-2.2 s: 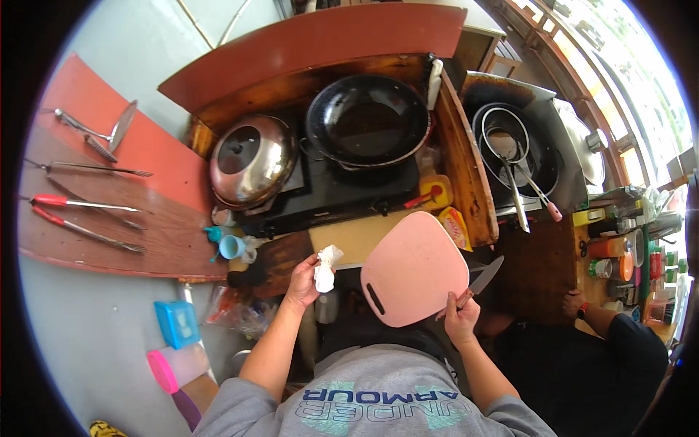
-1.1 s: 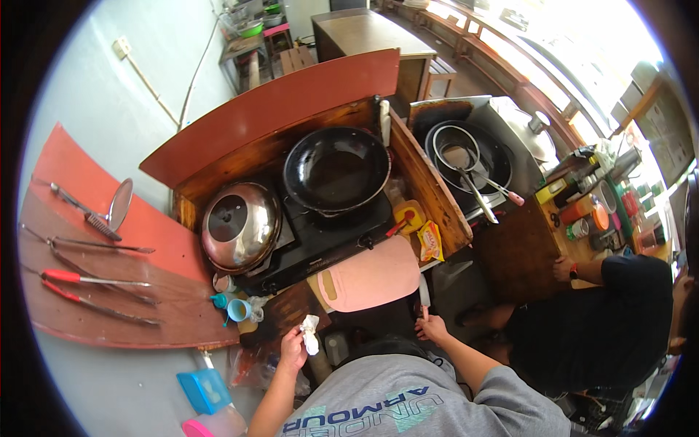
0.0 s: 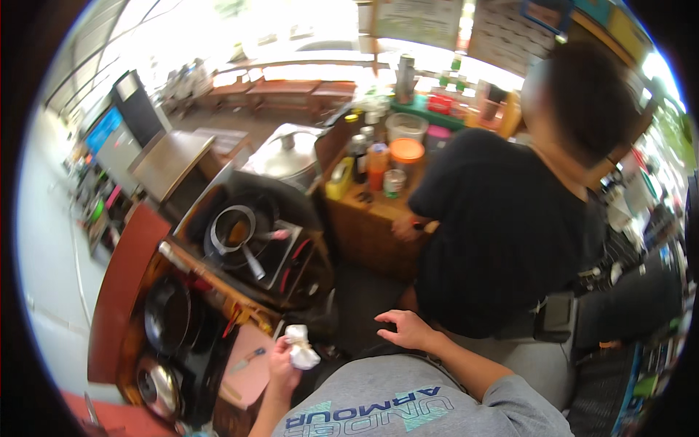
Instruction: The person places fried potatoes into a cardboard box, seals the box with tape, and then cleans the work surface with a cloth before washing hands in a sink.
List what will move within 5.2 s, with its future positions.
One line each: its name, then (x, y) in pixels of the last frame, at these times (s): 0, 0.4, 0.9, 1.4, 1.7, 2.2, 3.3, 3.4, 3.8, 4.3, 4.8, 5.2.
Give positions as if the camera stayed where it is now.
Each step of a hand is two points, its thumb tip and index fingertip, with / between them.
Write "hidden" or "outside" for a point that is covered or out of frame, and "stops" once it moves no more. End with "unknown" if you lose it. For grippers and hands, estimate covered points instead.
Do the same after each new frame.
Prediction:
crumpled white tissue: (300, 347) (467, 307) (505, 347) (543, 318) (571, 327) (572, 345) hidden hidden hidden hidden hidden hidden
left hand: (296, 344)/(296, 337) (462, 302)/(467, 298) (502, 320)/(519, 308) (543, 321)/(550, 313) (576, 329)/(578, 324) (572, 343)/(572, 341) (585, 364)/(585, 359) (592, 384)/(592, 380) outside unknown
right hand: (380, 335)/(377, 320) (468, 318)/(481, 297) (502, 349)/(501, 347) (540, 322)/(535, 318) (566, 333)/(564, 331) (580, 360)/(579, 357) (591, 433)/(587, 436) (593, 436)/outside outside outside outside outside

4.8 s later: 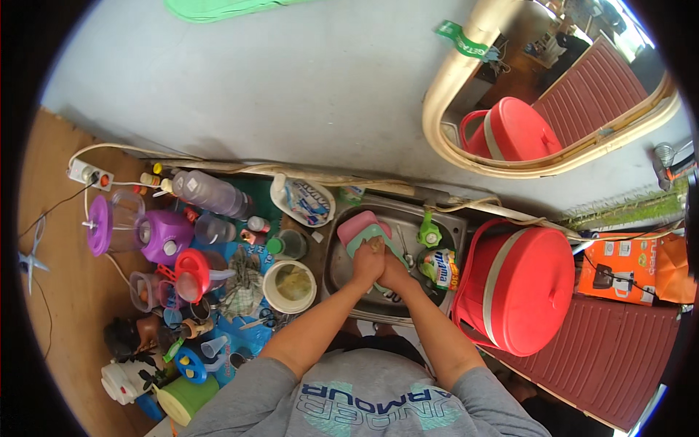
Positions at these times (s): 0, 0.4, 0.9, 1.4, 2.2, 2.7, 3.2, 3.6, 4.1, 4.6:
small yellow-green sponge: (375, 246) (387, 234) hidden hidden hidden hidden (434, 250) (426, 255) hidden hidden
left hand: (395, 248)/(394, 241) (386, 235)/(387, 236) (409, 255)/(403, 236) (410, 254)/(401, 241) (440, 233)/(423, 229) (410, 251)/(408, 247) (411, 239)/(411, 238) (416, 233)/(415, 236) (413, 256)/(405, 261) (337, 277)/(330, 270)
right hand: (374, 269)/(375, 251) (376, 256)/(372, 245) (415, 251)/(401, 241) (412, 253)/(402, 247) (396, 237)/(399, 231) (401, 253)/(403, 247) (416, 250)/(412, 253) (408, 258)/(405, 258) (399, 240)/(402, 235) (419, 227)/(410, 222)

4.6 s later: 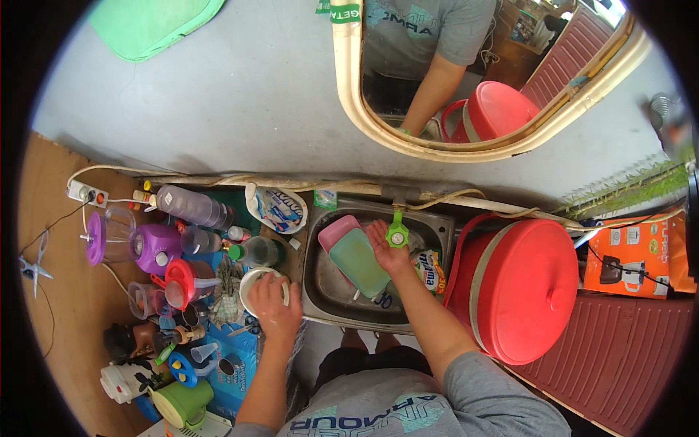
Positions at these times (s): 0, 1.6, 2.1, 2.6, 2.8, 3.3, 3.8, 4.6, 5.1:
left hand: (295, 285)/(287, 279) (349, 280)/(346, 256) (367, 366)/(355, 359) (426, 391)/(419, 383) (443, 393)/(437, 384) (485, 384)/(480, 377) (490, 374)/(484, 368) (552, 370)/(549, 366) (554, 345)/(548, 343)
right hand: (391, 227)/(381, 223) (415, 344)/(421, 325) outside outside outside outside (492, 436)/(488, 435) unknown

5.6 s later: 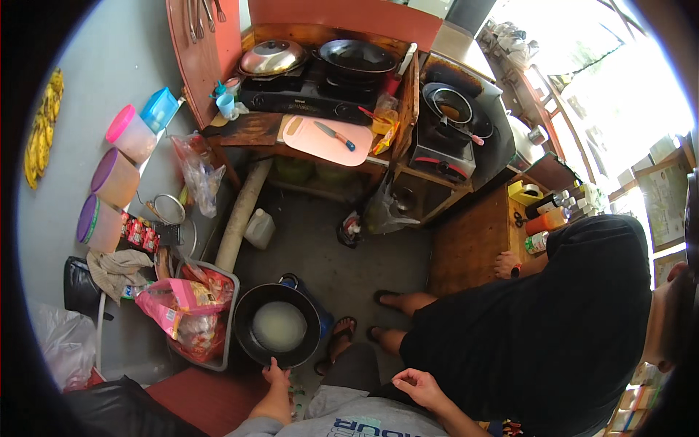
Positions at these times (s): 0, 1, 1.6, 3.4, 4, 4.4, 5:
black pan with cloudy water: (277, 326) (269, 219) (271, 160) (230, 290) (224, 182) (216, 183) (212, 197)
beige cloth: (117, 271) (117, 271) (117, 271) (282, 21) (349, 100) (286, 61) (276, 69)
domed steel lid: (273, 58) (273, 58) (273, 58) (273, 58) (273, 58) (273, 58) (259, 59)
left hand: (274, 357)/(270, 359) (242, 266)/(240, 258) (241, 224)/(241, 218) (247, 349)/(245, 348) (225, 250)/(217, 242) (219, 251)/(211, 246) (206, 263)/(211, 264)
right hand: (396, 381)/(395, 380) (387, 248)/(390, 250) (367, 222)/(370, 224) outside (350, 60)/(338, 70) (277, 28)/(279, 29) (264, 44)/(270, 41)

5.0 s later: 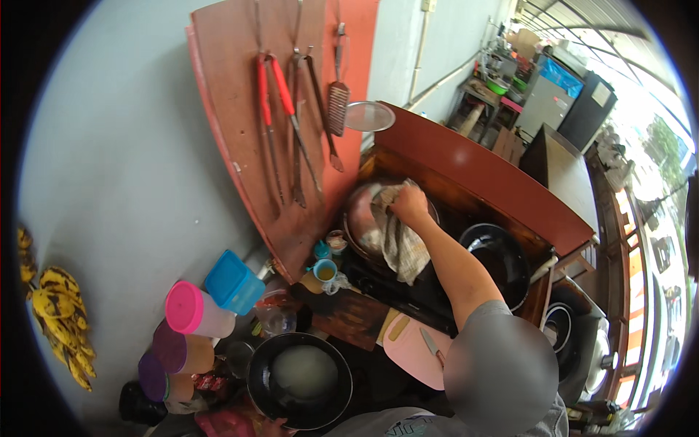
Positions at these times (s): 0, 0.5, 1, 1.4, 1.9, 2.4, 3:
black pan with cloudy water: (300, 381) (300, 373) (316, 368) (315, 360) (324, 352) (342, 365) (341, 375)
beige cloth: (400, 235) (491, 256) (495, 267) (582, 306) (547, 406) (542, 380) (533, 377)
domed steel lid: (382, 222) (461, 248) (479, 258) stops
left hand: (278, 416)/(282, 413) (280, 414)/(276, 401) (294, 410)/(292, 397) (288, 399)/(289, 390) (296, 382)/(295, 381) (315, 404)/(316, 399) (327, 423)/(324, 419)
right hand: (394, 205)/(402, 200) (495, 222)/(497, 214) (511, 246)/(510, 248) (630, 312)/(633, 305) (562, 396)/(564, 399) (556, 372)/(556, 379) (545, 366)/(544, 373)

